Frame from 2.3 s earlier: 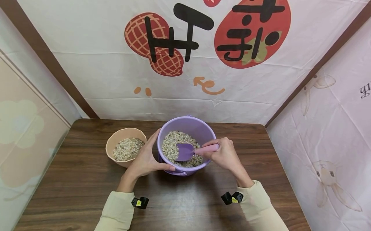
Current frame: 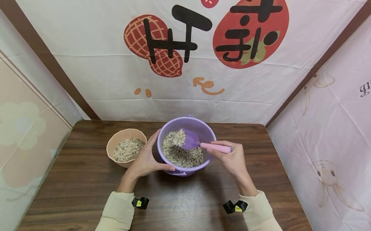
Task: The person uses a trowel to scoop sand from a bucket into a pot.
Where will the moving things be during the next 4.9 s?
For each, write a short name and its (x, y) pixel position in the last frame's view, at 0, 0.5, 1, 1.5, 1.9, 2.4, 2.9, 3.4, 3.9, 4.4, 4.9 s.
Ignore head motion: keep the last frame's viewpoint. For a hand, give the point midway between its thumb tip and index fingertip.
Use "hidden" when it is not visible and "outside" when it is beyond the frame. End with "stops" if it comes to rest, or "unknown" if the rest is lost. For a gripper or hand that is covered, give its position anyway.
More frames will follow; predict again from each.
purple trowel with pink handle: (198, 144) (200, 145) (200, 145) (199, 144) (196, 143) (179, 140) (158, 138) (151, 136) (150, 135) (152, 136) (153, 138)
left hand: (161, 148) (156, 148) (128, 142) (111, 146) (112, 149) stops
right hand: (201, 146) (204, 147) (203, 147) (202, 146) (200, 145) (183, 143) (160, 140) (150, 137) (147, 134) (149, 136) (149, 140)

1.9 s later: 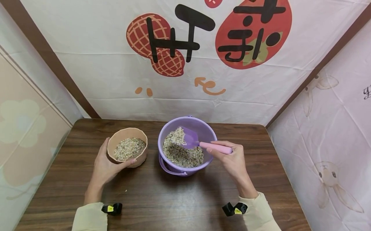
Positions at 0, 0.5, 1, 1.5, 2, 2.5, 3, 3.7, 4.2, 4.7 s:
purple trowel with pink handle: (198, 143) (180, 140) (159, 138) (152, 136) (151, 135) (153, 135) (154, 138) (155, 137) (168, 135) (189, 136)
right hand: (201, 146) (184, 143) (161, 140) (151, 136) (148, 134) (150, 136) (151, 139) (153, 139) (170, 138) (192, 140)

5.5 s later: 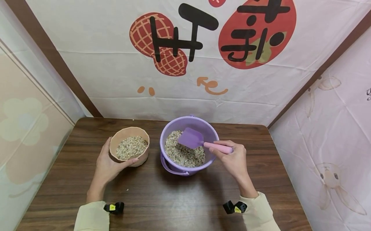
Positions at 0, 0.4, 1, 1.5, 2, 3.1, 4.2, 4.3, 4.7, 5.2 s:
purple trowel with pink handle: (202, 143) (201, 145) (202, 146) (203, 148) (204, 150) (193, 145) (195, 141) (196, 141) (200, 142) (201, 145)
left hand: (115, 147) (122, 144) (160, 147) (163, 147) stops
right hand: (204, 146) (203, 147) (204, 148) (204, 149) (203, 149) (191, 145) (197, 143) (199, 143) (203, 145) (205, 148)

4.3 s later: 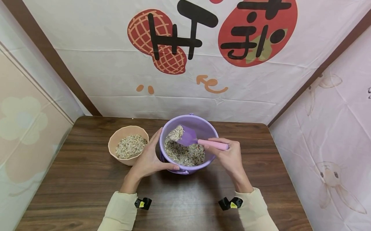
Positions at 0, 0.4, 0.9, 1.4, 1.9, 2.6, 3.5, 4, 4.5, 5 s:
purple trowel with pink handle: (195, 141) (199, 142) (200, 144) (199, 146) (198, 145) (175, 141) (159, 137) stops
right hand: (198, 143) (202, 144) (205, 148) (203, 149) (202, 148) (179, 144) (159, 137) (155, 134) stops

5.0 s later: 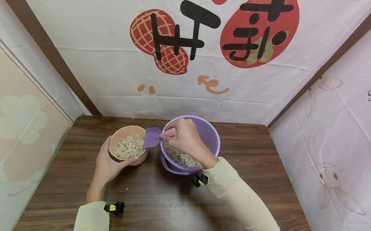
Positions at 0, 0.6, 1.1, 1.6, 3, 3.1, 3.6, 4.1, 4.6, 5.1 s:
purple trowel with pink handle: (159, 136) (166, 133) (191, 135) (205, 142) (206, 152) (206, 153) (199, 154) (196, 152) (193, 147) (191, 144)
left hand: (116, 146) (115, 146) (115, 146) (115, 145) (163, 148) (163, 148) unknown
right hand: (155, 135) (169, 134) (194, 138) (208, 145) (206, 152) (205, 153) (197, 153) (195, 152) (193, 147) (190, 145)

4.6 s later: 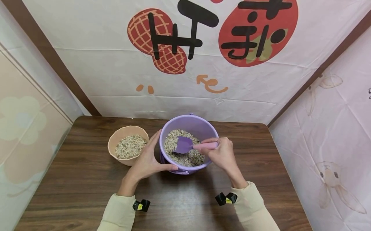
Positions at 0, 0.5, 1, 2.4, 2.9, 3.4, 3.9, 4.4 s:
purple trowel with pink handle: (192, 146) (190, 144) (190, 143) (196, 142) (192, 142) (167, 145) (154, 146) (148, 147)
right hand: (192, 147) (189, 145) (191, 145) (200, 146) (196, 145) (170, 147) (155, 146) (148, 147)

